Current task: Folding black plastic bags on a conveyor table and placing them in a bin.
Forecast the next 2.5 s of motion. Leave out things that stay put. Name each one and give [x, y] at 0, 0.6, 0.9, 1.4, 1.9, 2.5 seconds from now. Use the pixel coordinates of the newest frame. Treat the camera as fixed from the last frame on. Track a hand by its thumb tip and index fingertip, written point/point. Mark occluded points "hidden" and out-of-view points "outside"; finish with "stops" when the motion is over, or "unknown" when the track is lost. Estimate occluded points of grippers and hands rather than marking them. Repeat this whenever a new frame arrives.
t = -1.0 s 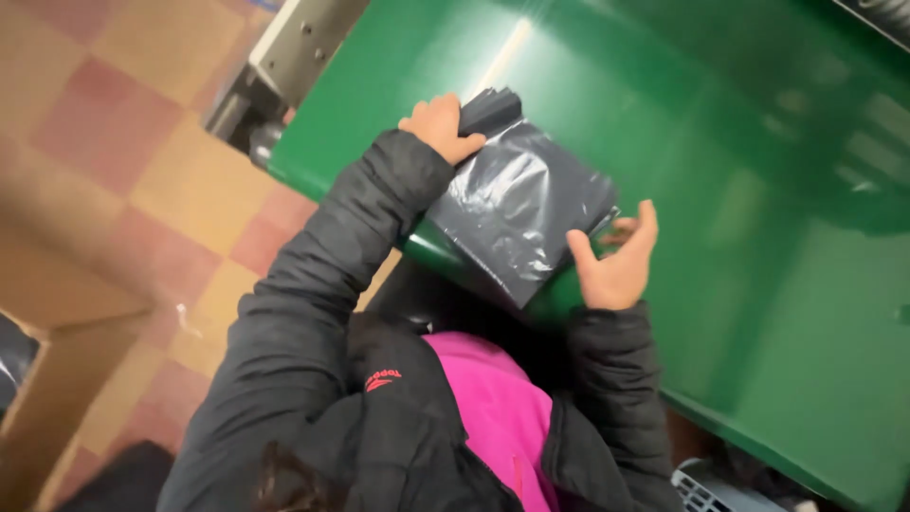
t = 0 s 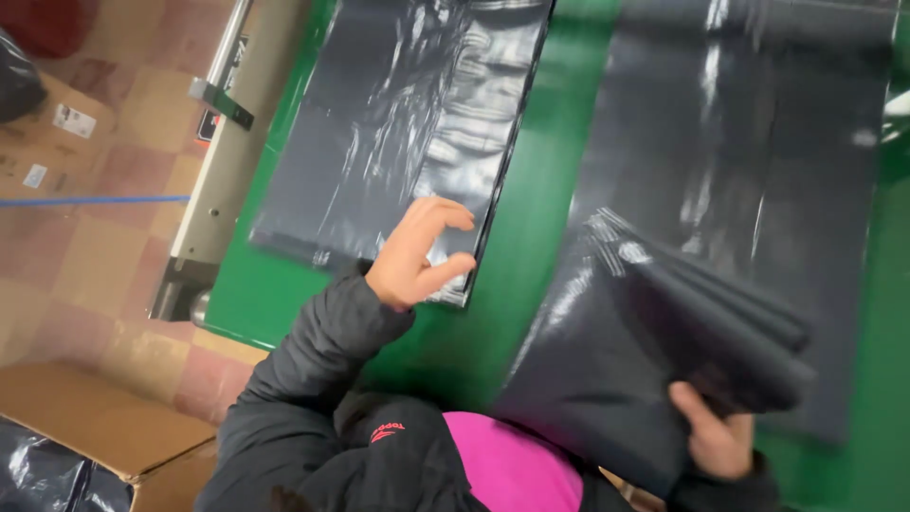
folded black plastic bags: [654, 348] [697, 257] [671, 274] [675, 278] [674, 278] [681, 281]
left hand: [470, 263]/[468, 226] [462, 214]/[442, 172] stops
right hand: [677, 391]/[685, 379] [739, 272]/[737, 249] [721, 291]/[711, 278] [722, 301]/[717, 282] [721, 302]/[721, 281] [726, 310]/[729, 292]

